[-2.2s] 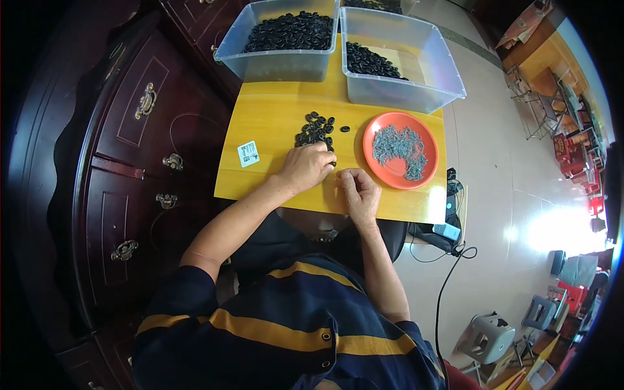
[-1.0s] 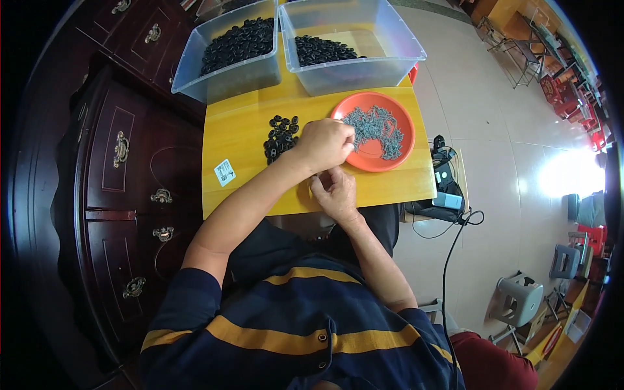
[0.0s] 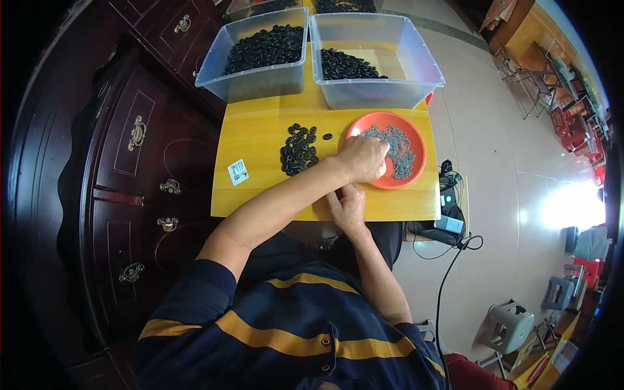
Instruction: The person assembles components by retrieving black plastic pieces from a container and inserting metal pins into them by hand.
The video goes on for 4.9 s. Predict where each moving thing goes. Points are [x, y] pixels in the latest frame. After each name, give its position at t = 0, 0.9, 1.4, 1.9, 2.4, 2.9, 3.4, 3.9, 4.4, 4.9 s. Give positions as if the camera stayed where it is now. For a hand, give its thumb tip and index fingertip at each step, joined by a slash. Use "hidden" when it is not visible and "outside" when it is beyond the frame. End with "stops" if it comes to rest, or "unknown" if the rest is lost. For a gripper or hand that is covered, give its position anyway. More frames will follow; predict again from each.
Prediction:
black oval plastic piece: hidden [317, 179] [321, 178] [319, 180] [318, 180] [320, 178] [334, 177] [331, 176] [328, 179] [327, 180]
black oval plastic piece: hidden hidden hidden hidden hidden hidden [306, 184] [308, 175] [317, 178] [318, 178]
left hand: [375, 161]/[374, 156] [310, 179]/[314, 177] [307, 176]/[311, 165] [308, 178]/[310, 162] [308, 176]/[309, 162] [306, 178]/[309, 165] [304, 186]/[307, 179] [308, 182]/[308, 176] [316, 184]/[318, 172] [317, 185]/[318, 172]
right hand: [329, 188]/[332, 185] [316, 183]/[319, 175] [321, 181]/[321, 175] [319, 182]/[319, 175] [319, 182]/[319, 175] [320, 181]/[321, 175] [336, 179]/[338, 173] [333, 179]/[334, 173] [329, 182]/[329, 176] [329, 183]/[328, 177]

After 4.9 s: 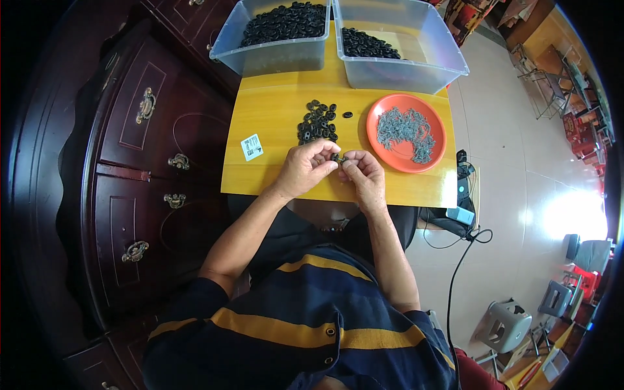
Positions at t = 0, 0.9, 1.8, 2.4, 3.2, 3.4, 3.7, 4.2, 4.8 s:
left hand: [334, 164]/[336, 151] [338, 165]/[344, 154] [344, 165]/[345, 149] [344, 164]/[345, 149] [344, 159]/[344, 151] [343, 158]/[344, 150] [343, 159]/[344, 151] [343, 157]/[341, 150] [308, 126]/[311, 124]

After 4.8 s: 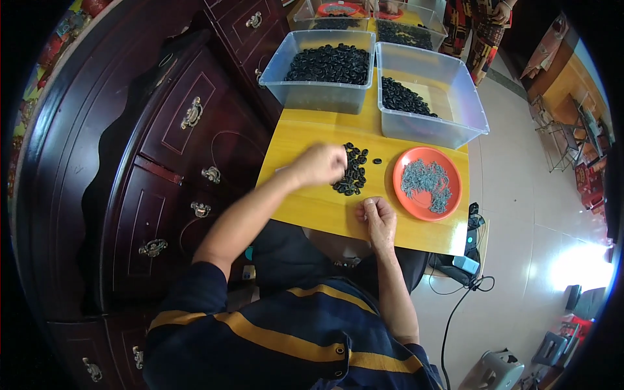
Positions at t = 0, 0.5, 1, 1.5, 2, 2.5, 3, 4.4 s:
left hand: [341, 166]/[343, 164] [341, 177]/[345, 168] [350, 182]/[352, 178] [354, 183]/[354, 179] [370, 197]/[368, 202] [414, 186]/[412, 186] [411, 187]/[410, 185] [364, 201]/[369, 191]
right hand: [369, 200]/[362, 206] [365, 202]/[360, 207] [364, 201]/[360, 206] [365, 201]/[361, 204] [369, 206]/[372, 204] [362, 214]/[364, 209] [361, 213]/[364, 209] [372, 206]/[373, 202]

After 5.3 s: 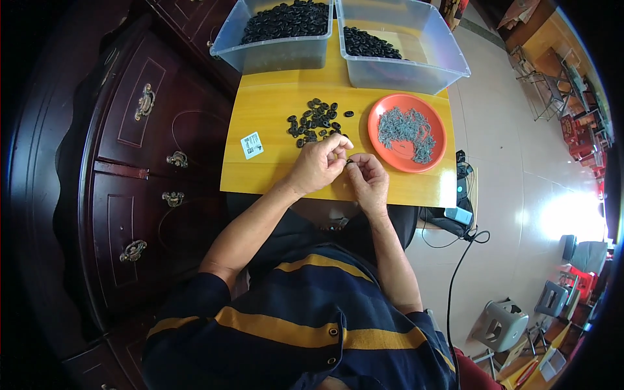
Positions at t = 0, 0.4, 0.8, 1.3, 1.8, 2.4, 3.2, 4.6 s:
black oval plastic piece: hidden [324, 154] [325, 153] [326, 159] [326, 160] [336, 156] [340, 158] [343, 161]
left hand: [342, 160]/[348, 147] [317, 165]/[320, 153] [326, 160]/[323, 155] [325, 164]/[323, 158] [326, 164]/[323, 159] [337, 162]/[341, 152] [340, 165]/[345, 152] [338, 167]/[350, 156]

